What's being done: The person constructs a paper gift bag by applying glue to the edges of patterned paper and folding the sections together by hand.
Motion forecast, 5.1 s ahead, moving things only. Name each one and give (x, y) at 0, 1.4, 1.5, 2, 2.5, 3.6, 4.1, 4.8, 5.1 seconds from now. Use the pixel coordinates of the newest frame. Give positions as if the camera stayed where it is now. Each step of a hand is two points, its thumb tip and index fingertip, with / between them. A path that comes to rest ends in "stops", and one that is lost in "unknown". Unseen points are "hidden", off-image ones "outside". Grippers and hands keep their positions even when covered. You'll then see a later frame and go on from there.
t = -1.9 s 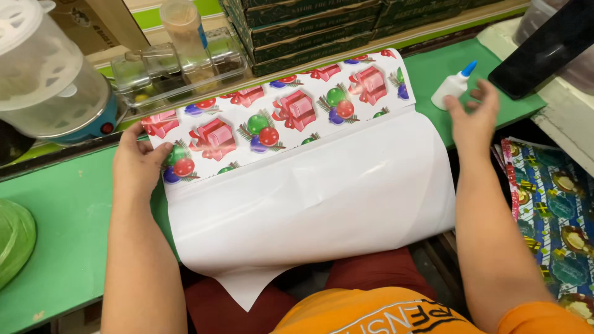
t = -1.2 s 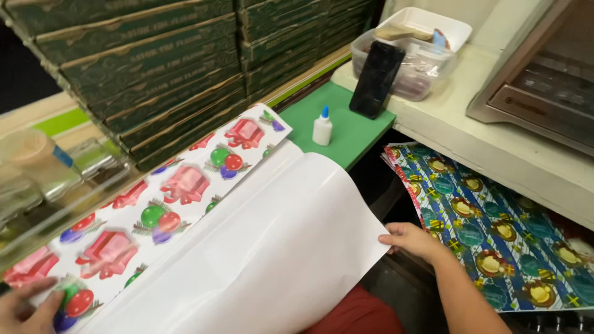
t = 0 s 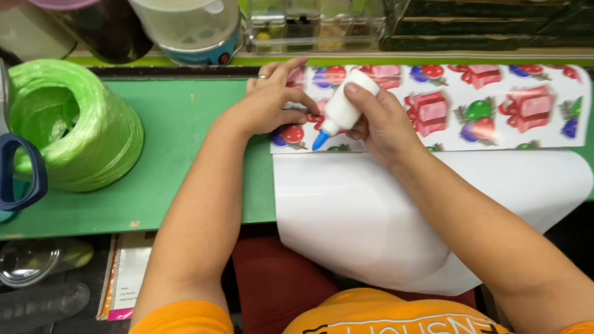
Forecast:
white glue bottle with blue nozzle: (345, 107) (294, 113) (292, 113) (325, 100) (355, 107) (368, 81) (361, 86) (357, 91) (357, 130)
left hand: (304, 121)/(316, 116) (286, 124)/(309, 111) (288, 120)/(307, 111) (299, 133)/(316, 104) (301, 128)/(321, 124) (334, 99)/(334, 108) (339, 100)/(337, 89) (328, 85)/(329, 72) (342, 97)/(362, 90)
right hand: (348, 86)/(343, 96) (286, 115)/(290, 106) (283, 115)/(288, 104) (319, 95)/(323, 88) (346, 118)/(356, 108) (366, 81)/(365, 82) (347, 92)/(351, 76) (354, 92)/(353, 85) (347, 112)/(327, 118)

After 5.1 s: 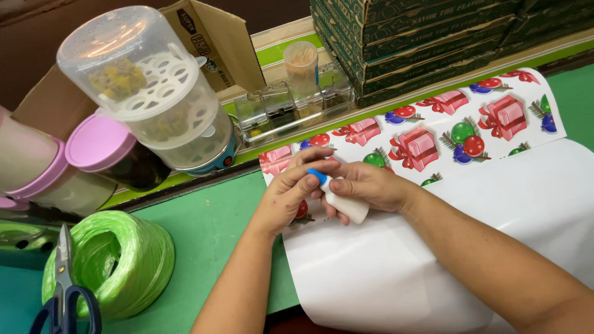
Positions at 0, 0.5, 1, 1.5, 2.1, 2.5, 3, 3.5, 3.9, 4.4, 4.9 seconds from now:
white glue bottle with blue nozzle: (342, 199) (333, 178) (338, 201) (331, 170) (327, 176) (333, 193) (327, 176) (331, 192) (326, 166) (316, 195) (302, 205)
left hand: (318, 175)/(336, 161) (314, 159)/(326, 160) (320, 176)/(342, 175) (320, 166)/(326, 151) (318, 177)/(326, 171) (313, 175)/(328, 166) (304, 170)/(317, 168) (307, 171)/(323, 171) (324, 170)/(315, 147) (315, 168)/(334, 169) (310, 196)/(317, 210)
right hand: (328, 183)/(315, 191) (318, 181)/(317, 177) (324, 189)/(322, 190) (319, 183)/(315, 162) (328, 191)/(322, 171) (340, 179)/(318, 183) (317, 195)/(319, 169) (336, 167)/(319, 182) (321, 183)/(321, 161) (343, 155)/(324, 137) (328, 188)/(320, 176)

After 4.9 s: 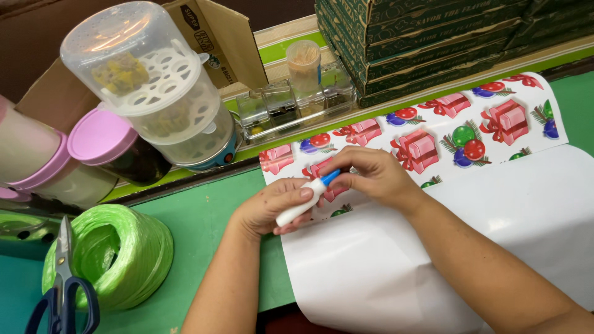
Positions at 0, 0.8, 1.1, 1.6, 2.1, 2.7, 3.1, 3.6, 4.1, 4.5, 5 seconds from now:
white glue bottle with blue nozzle: (303, 200) (306, 188) (328, 171) (343, 199) (339, 180) (343, 188) (344, 180) (322, 170) (335, 184) (350, 202) (342, 184)
left hand: (312, 191)/(318, 205) (314, 200)/(316, 189) (341, 185)/(333, 161) (337, 179)/(363, 201) (334, 172)/(350, 169) (329, 176)/(355, 202) (348, 190)/(339, 177) (344, 177)/(332, 162) (338, 172)/(347, 177) (345, 183)/(362, 190) (357, 200)/(353, 183)
right hand: (329, 185)/(322, 172) (323, 180)/(318, 179) (340, 151)/(334, 146) (360, 153)/(345, 172) (355, 142)/(336, 151) (375, 154)/(357, 172) (366, 144)/(343, 160) (369, 131)/(360, 139) (344, 155)/(333, 155) (359, 162)/(345, 179) (355, 152)/(342, 163)

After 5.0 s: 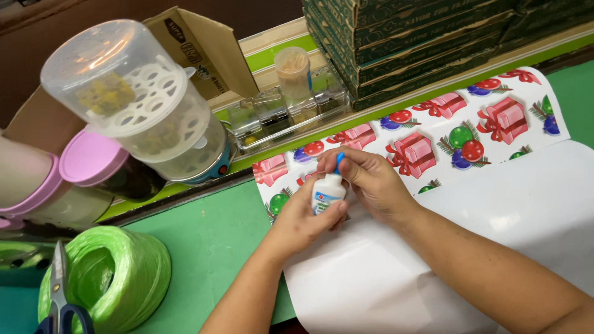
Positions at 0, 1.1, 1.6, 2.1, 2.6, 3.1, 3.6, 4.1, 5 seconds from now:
white glue bottle with blue nozzle: (329, 191) (336, 209) (321, 186) (330, 193) (325, 184) (337, 165) (315, 175) (295, 195) (303, 191)
left hand: (345, 206)/(341, 188) (304, 184)/(329, 187) (299, 169)/(315, 177) (306, 172)/(317, 157) (297, 176)/(298, 152) (291, 195)/(300, 183) (304, 196)/(304, 174) (295, 191)/(303, 171) (297, 196)/(303, 172)
right hand: (338, 159)/(328, 170) (332, 187)/(314, 207) (314, 197)/(312, 182) (318, 184)/(305, 185) (317, 189)/(315, 172) (334, 175)/(340, 157) (297, 173)/(300, 175) (278, 203)/(281, 201) (287, 199)/(289, 195)

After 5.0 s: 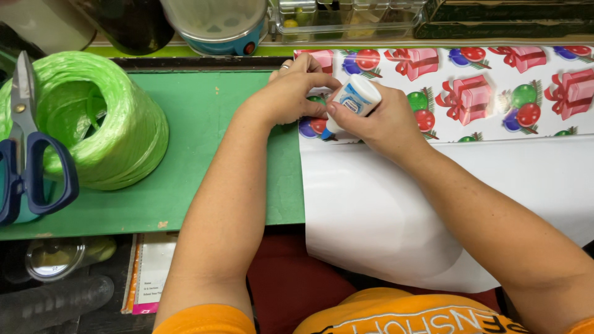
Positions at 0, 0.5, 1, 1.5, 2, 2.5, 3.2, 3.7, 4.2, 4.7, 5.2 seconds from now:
white glue bottle with blue nozzle: (353, 104) (341, 106) (377, 106) (412, 105) (444, 105) (486, 100) (544, 96) (573, 95) outside outside outside
left hand: (327, 114)/(341, 89) (318, 112)/(334, 93) (326, 117)/(345, 110) (343, 124)/(346, 112) (345, 122)/(357, 110) (343, 124)/(352, 112) (330, 118)/(347, 110) (328, 119)/(343, 109) (323, 118)/(339, 109) (320, 118)/(335, 110) (318, 119)/(333, 110)
right hand: (332, 107)/(333, 105) (321, 112)/(324, 112) (354, 111)/(360, 100) (392, 108)/(395, 99) (418, 106)/(420, 100) (454, 104)/(457, 97) (516, 94)/(516, 103) (548, 89)/(545, 96) (571, 87)/(578, 103) (589, 88)/outside outside

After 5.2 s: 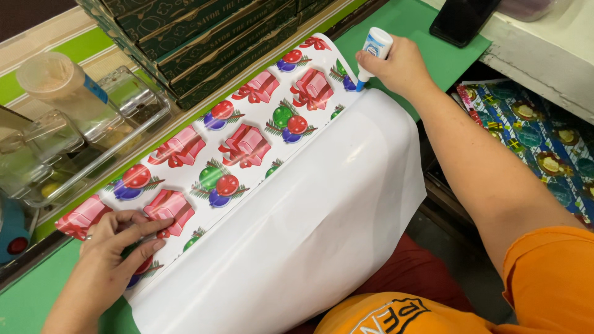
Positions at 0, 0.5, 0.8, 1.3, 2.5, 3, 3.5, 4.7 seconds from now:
white glue bottle with blue nozzle: (373, 56) (377, 54) (424, 35) (445, 42) (429, 49) (429, 49) (429, 49) hidden
white wrapping paper with gift and bauble print: (273, 197) (273, 197) (273, 197) (273, 197) (276, 199) (276, 198) (278, 196) (257, 221)
left hand: (158, 246)/(168, 224) (158, 246)/(168, 224) (151, 241)/(168, 221) (151, 234)/(158, 203) (152, 235)/(162, 209) (152, 236)/(161, 209) (150, 232)/(163, 207) (141, 224)/(149, 205)
right hand: (359, 55)/(375, 67) (363, 53)/(379, 63) (425, 18)/(408, 31) (436, 52)/(441, 37) (383, 79)/(367, 86) (371, 87)/(362, 89) (391, 66)/(380, 64) (174, 244)/(146, 282)

